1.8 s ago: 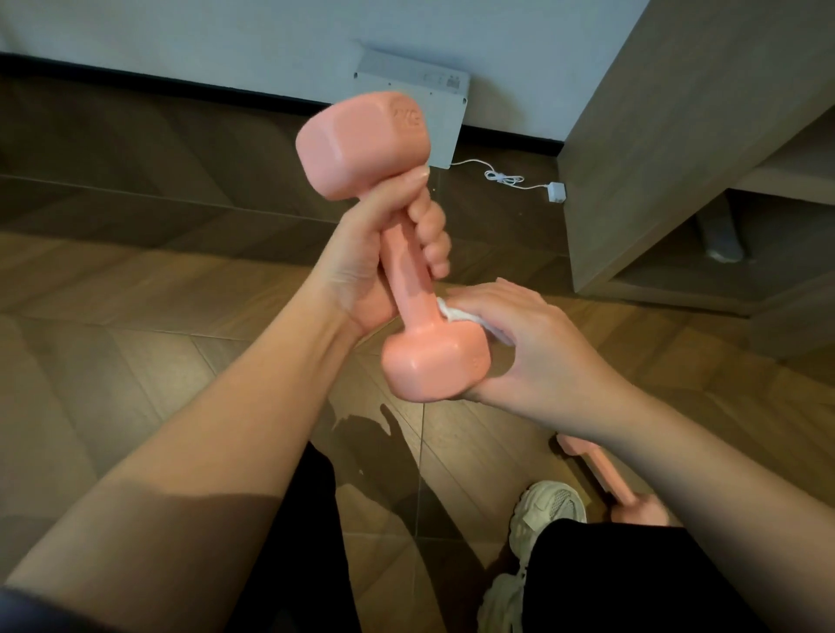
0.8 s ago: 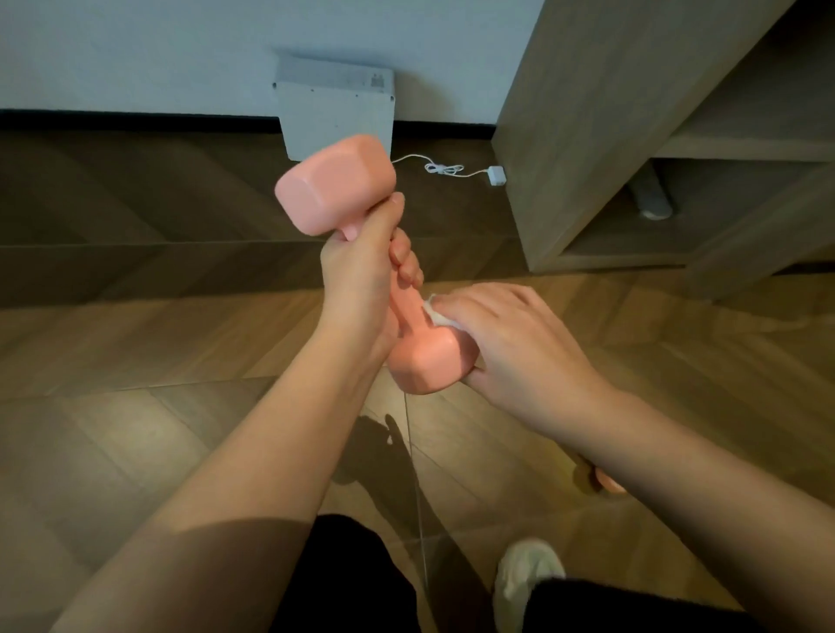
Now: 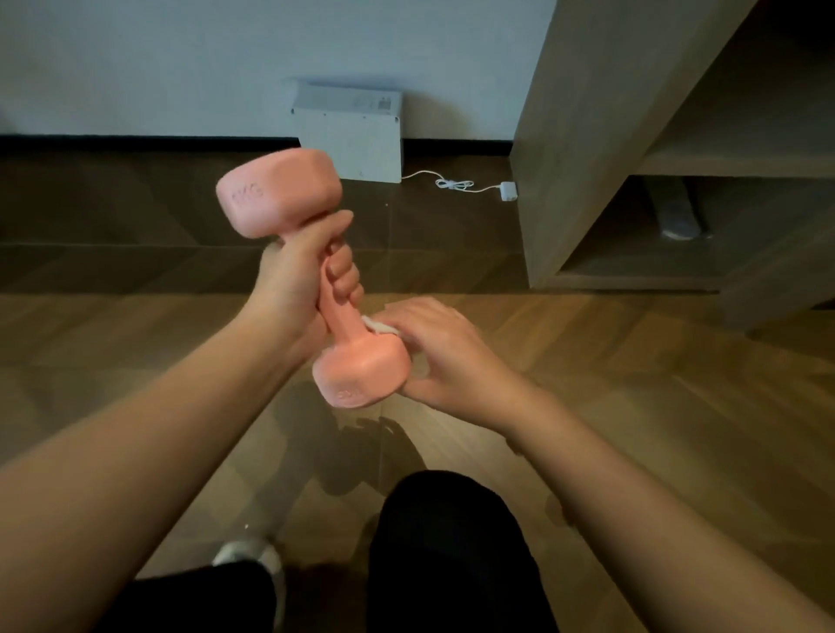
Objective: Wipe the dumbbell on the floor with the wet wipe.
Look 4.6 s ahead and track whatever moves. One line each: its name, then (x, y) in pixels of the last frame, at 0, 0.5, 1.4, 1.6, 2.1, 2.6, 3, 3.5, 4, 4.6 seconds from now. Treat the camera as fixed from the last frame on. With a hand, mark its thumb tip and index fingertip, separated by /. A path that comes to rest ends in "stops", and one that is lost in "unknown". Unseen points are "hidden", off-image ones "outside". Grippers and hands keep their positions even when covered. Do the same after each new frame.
pink 1 kg dumbbell: (326, 287) (240, 299) (246, 309) (234, 310) (207, 290) (224, 308) (228, 301) (227, 299) (235, 302) (250, 295)
white wet wipe: (380, 326) (313, 351) hidden hidden (257, 337) (287, 358) (285, 345) (285, 352) (294, 348) (308, 356)
left hand: (353, 218)/(334, 247) (278, 240)/(265, 264) (283, 245)/(275, 259) (267, 247)/(257, 264) (229, 228)/(226, 238) (267, 242)/(234, 273) (268, 233)/(244, 260) (251, 232)/(246, 248) (279, 238)/(241, 272) (277, 236)/(274, 247)
right hand: (369, 383)/(365, 327) (282, 394)/(293, 343) (271, 402)/(269, 343) (238, 433)/(245, 342) (226, 414)/(238, 321) (249, 426)/(263, 365) (274, 407)/(267, 338) (274, 402)/(265, 341) (265, 420)/(268, 347) (288, 400)/(290, 352)

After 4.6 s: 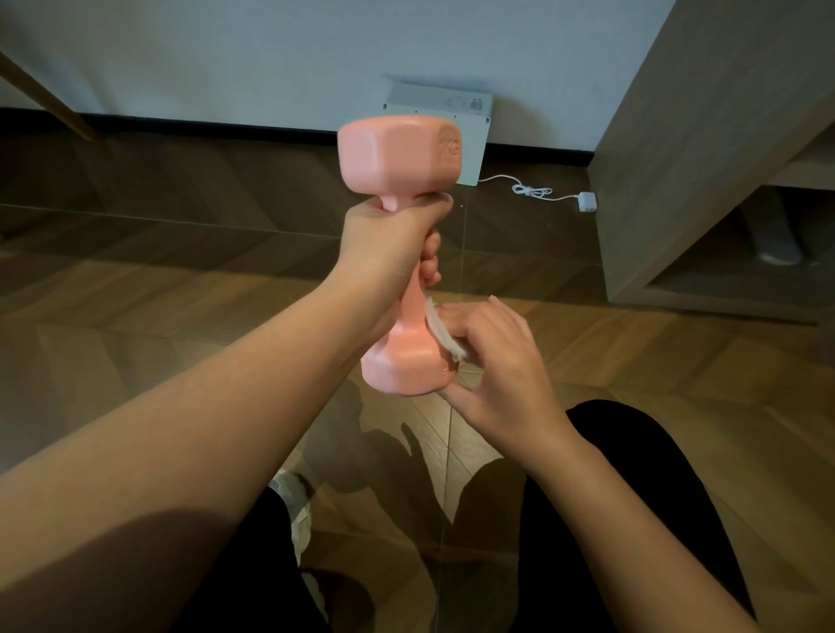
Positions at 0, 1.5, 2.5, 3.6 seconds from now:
pink 1 kg dumbbell: (406, 264) (408, 264) (413, 254) (420, 368)
white wet wipe: (445, 334) (446, 340) (457, 334) (562, 278)
left hand: (445, 204)/(439, 215) (453, 206)/(440, 222) (458, 190)/(432, 212) (477, 353)/(480, 334)
right hand: (419, 378)/(429, 328) (431, 383)/(433, 321) (439, 380)/(439, 317) (579, 279)/(587, 248)

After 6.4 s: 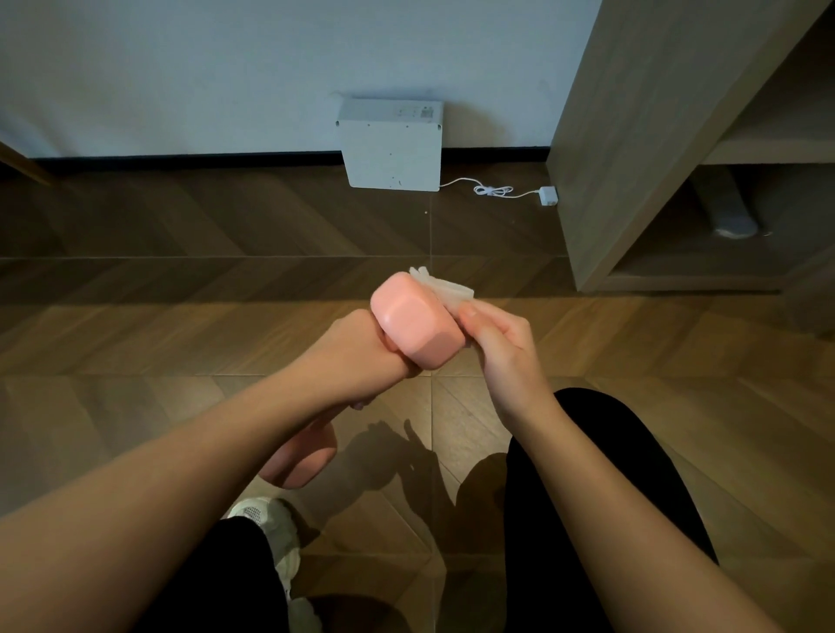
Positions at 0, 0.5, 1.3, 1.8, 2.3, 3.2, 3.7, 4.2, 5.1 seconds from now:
pink 1 kg dumbbell: (356, 386) (354, 383) (373, 387) (351, 379) (361, 384) (371, 391) (380, 299) (279, 231) (245, 255)
white wet wipe: (445, 288) (458, 316) (475, 317) (441, 323) (448, 315) (443, 312) (463, 266) (370, 259) (354, 288)
left hand: (415, 359)/(409, 363) (410, 352)/(400, 358) (470, 372)/(451, 383) (404, 379)/(396, 385) (422, 392)/(424, 388) (439, 392)/(426, 383) (438, 281)/(417, 269) (315, 175)/(284, 215) (272, 201)/(244, 230)
right hand: (458, 301)/(431, 290) (469, 314)/(439, 311) (486, 312)/(453, 320) (460, 319)/(432, 333) (471, 314)/(445, 323) (445, 321)/(432, 327) (488, 258)/(471, 269) (399, 268)/(361, 266) (290, 366)/(344, 271)

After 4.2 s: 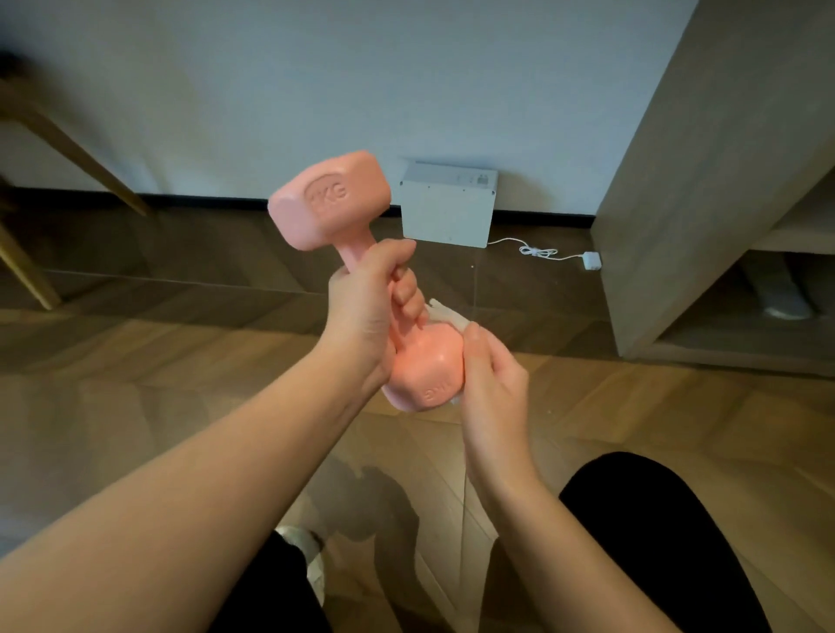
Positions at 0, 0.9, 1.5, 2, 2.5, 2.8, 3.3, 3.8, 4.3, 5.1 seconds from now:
pink 1 kg dumbbell: (380, 287) (345, 303) (379, 295) (366, 309) (377, 323) (377, 325) (365, 310) (370, 322) (370, 323) (386, 302)
white wet wipe: (447, 316) (437, 340) (460, 319) (467, 340) (457, 350) (458, 354) (463, 371) (436, 362) (437, 358) (465, 340)
left hand: (412, 244)/(389, 276) (372, 260)/(350, 283) (389, 220)/(384, 253) (374, 245)/(357, 276) (390, 267)/(369, 288) (391, 269)/(373, 288) (383, 263)/(367, 279) (393, 277)/(384, 287) (389, 269)/(385, 281) (403, 244)/(385, 273)
right hand: (473, 326)/(439, 321) (380, 403)/(426, 324) (438, 403)/(436, 331) (489, 366)/(471, 324) (481, 370)/(461, 330) (477, 375)/(461, 332) (482, 395)/(477, 345) (467, 404)/(446, 346) (411, 436)/(442, 339) (486, 379)/(473, 322)

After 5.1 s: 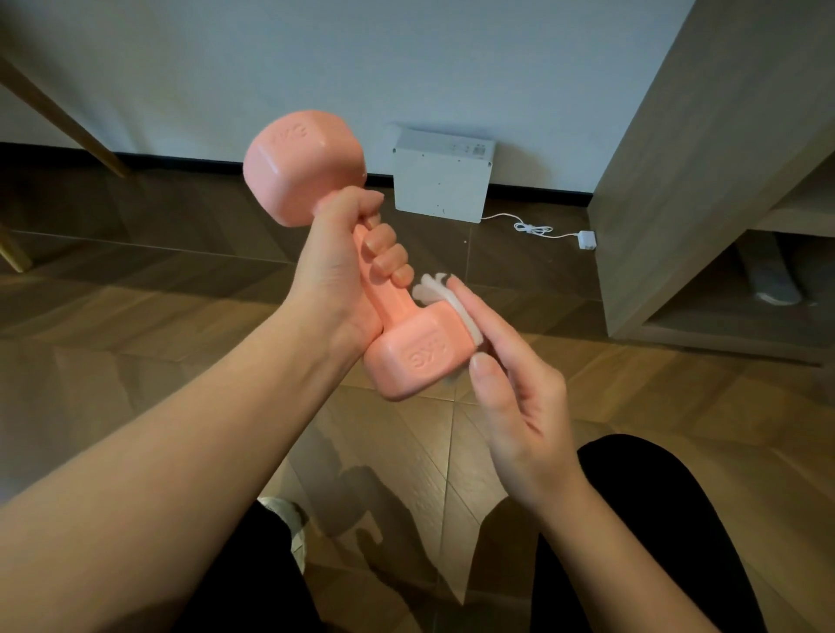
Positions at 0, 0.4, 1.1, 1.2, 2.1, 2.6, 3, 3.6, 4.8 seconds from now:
pink 1 kg dumbbell: (368, 264) (352, 260) (364, 280) (364, 280) (357, 275) (368, 277) (362, 276) (363, 274) (389, 280)
white wet wipe: (451, 305) (447, 320) (466, 334) (482, 333) (458, 329) (444, 311) (434, 316) (416, 327) (422, 356)
left hand: (388, 200)/(367, 230) (377, 202)/(358, 227) (384, 230)/(366, 246) (383, 232)/(365, 247) (374, 227)/(359, 239) (391, 229)/(376, 243) (384, 232)/(369, 242) (388, 236)/(377, 241) (432, 239)/(403, 254)
right hand: (471, 348)/(460, 288) (472, 370)/(459, 306) (479, 349)/(471, 307) (502, 326)/(490, 305) (464, 317)/(457, 310) (468, 335)/(461, 294) (462, 337)/(447, 314) (444, 350)/(420, 328) (456, 354)/(426, 343)

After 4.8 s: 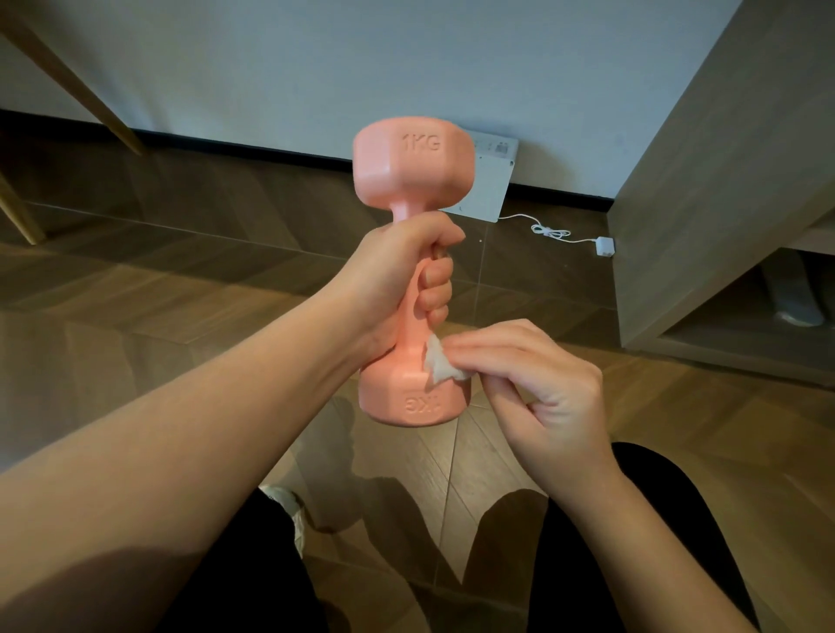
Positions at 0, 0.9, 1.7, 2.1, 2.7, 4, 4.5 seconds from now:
pink 1 kg dumbbell: (414, 281) (431, 286) (419, 279) (417, 280) (418, 281) (424, 278) (417, 280)
white wet wipe: (442, 362) (460, 361) (447, 357) (437, 354) (428, 366) (448, 340) (439, 361)
left hand: (461, 240)/(431, 255) (483, 249)/(453, 270) (476, 236)/(443, 257) (470, 234)/(441, 253) (470, 236)/(449, 250) (468, 235)/(442, 249) (458, 237)/(446, 249)
right hand: (477, 361)/(448, 349) (491, 363)/(461, 351) (475, 378)/(445, 345) (471, 368)/(442, 352) (442, 401)/(431, 363) (472, 352)/(445, 340) (460, 390)/(440, 357)

